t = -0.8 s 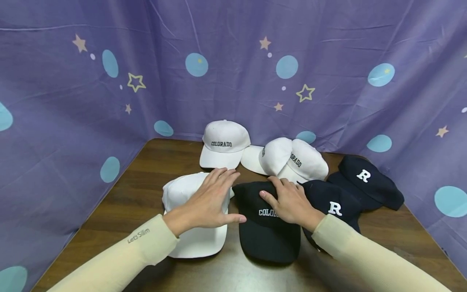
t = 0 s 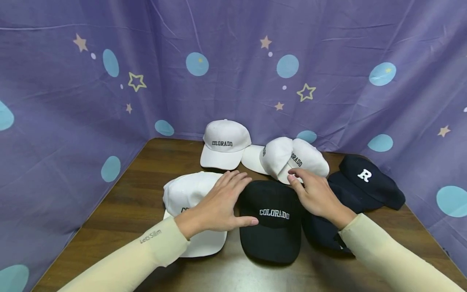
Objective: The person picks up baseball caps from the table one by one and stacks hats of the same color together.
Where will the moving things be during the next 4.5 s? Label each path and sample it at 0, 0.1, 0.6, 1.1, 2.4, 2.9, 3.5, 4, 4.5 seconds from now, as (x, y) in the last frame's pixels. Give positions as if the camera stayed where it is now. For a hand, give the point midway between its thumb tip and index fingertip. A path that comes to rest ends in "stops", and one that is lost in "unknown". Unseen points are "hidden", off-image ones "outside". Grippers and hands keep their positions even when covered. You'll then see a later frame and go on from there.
navy cap with white R: (325, 224) (325, 224) (325, 224) (335, 217) (351, 230) stops
left hand: (249, 199) (252, 199) (258, 199) (261, 200) unknown
right hand: (283, 175) (287, 175) (315, 180) (321, 184) (344, 197) (340, 197) (338, 193) (360, 175) (362, 167)

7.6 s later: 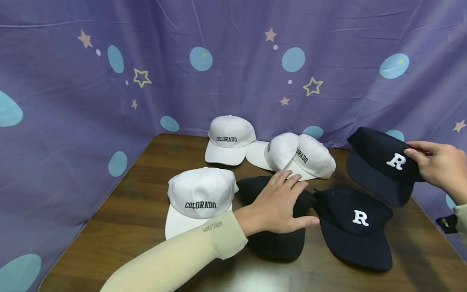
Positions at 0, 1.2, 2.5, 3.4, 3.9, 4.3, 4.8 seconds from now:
navy cap with white R: (385, 165) (373, 211) (354, 227) stops
left hand: (307, 201) (303, 197) (303, 198) (292, 193) (279, 188) (266, 181) (251, 162)
right hand: (403, 146) (387, 183) (348, 215) (346, 208) (337, 198) (327, 196) (323, 194)

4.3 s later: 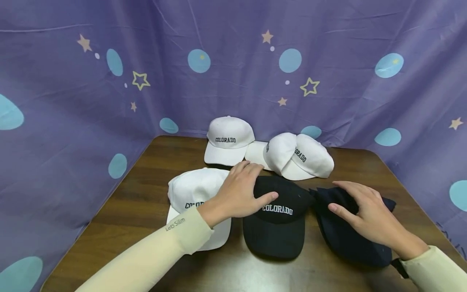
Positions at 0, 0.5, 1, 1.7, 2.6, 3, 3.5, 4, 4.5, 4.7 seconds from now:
left hand: (265, 180) (250, 162) (239, 148) (226, 135) (230, 121) (228, 127) (222, 133) (221, 136) (224, 130) (222, 121)
right hand: (325, 194) (321, 193) (317, 194) (302, 193) (298, 192) (299, 192) (299, 192) (300, 193) stops

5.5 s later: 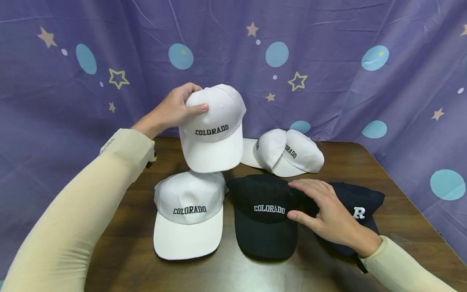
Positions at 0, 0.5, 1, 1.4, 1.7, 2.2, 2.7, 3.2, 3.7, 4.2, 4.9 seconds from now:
white Colorado cap: (212, 129) (205, 147) (197, 172) (186, 195) (189, 203) (189, 209) (187, 213) (188, 212) (188, 212) (193, 208) (193, 208)
left hand: (201, 101) (198, 116) (193, 138) (188, 158) (185, 168) (180, 175) (183, 177) (181, 177) (182, 177) (197, 168) (243, 150)

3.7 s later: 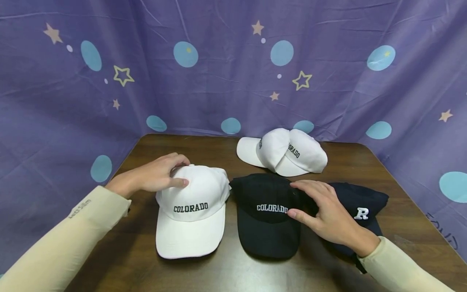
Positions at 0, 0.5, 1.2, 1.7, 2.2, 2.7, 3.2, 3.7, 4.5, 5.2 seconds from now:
white Colorado cap: (266, 148) (266, 148) (266, 148) (266, 148) (266, 148) (266, 148) (275, 148) (272, 148) (268, 133) (260, 123)
left hand: (185, 175) (200, 166) (246, 149) (268, 147) (276, 142) (275, 141) (270, 142) (267, 147) (261, 126) (248, 108)

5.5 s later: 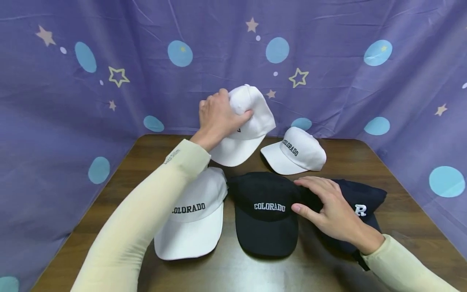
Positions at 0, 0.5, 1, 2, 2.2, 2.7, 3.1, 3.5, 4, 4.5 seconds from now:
white Colorado cap: (240, 127) (226, 137) (209, 155) (191, 194) (192, 198) (192, 212) stops
left hand: (235, 107) (220, 112) (201, 129) (182, 166) (182, 171) (187, 185) (187, 187) (190, 185) (192, 187) (193, 188)

